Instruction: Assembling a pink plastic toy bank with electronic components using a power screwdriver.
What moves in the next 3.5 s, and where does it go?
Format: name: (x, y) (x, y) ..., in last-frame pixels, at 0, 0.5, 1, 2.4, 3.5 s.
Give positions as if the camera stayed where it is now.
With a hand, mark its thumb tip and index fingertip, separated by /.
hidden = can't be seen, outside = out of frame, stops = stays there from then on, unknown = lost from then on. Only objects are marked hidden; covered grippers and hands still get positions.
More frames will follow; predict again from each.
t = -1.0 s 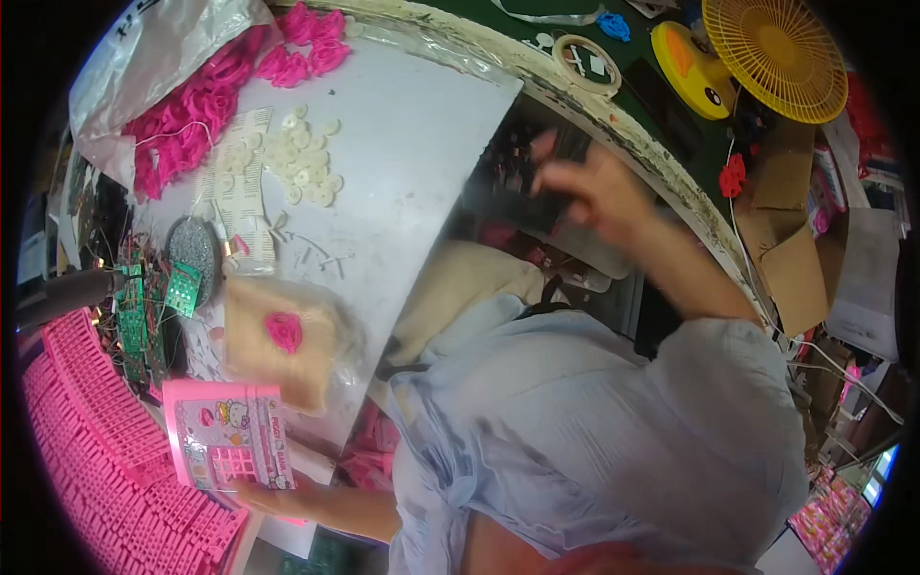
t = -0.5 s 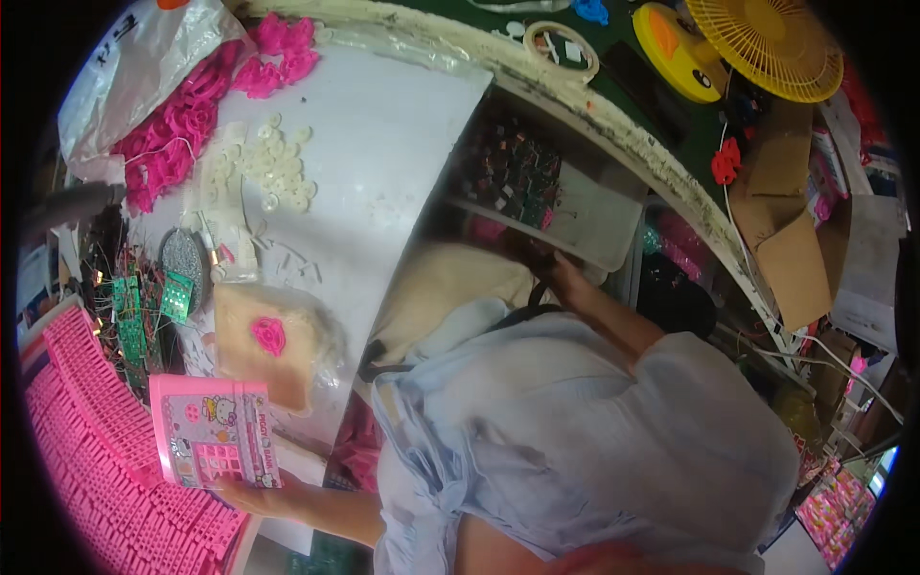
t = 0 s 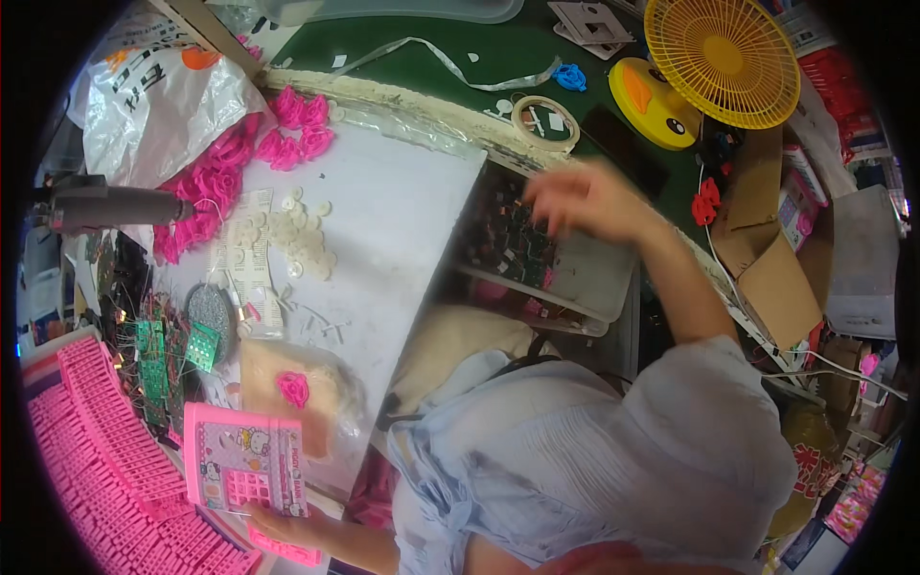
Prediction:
pink toy bank panel with cartoon sticker: (246, 460) (251, 474) (246, 462) (260, 456) (279, 439)
small blue plastic part: (571, 78) (565, 131) (530, 306) hidden hidden
white plastic plate with cutouts: (586, 22) (586, 22) (586, 22) (517, 51) (401, 49)
left hand: (253, 501)/(236, 491) (256, 513)/(247, 500) (260, 496)/(237, 491) (276, 494)/(251, 495) (218, 473)/(224, 438)
right hand: (549, 211)/(537, 200) (572, 129)/(558, 142) (535, 320)/(529, 322) (519, 44)/(554, 38) (293, 424)/(283, 396)

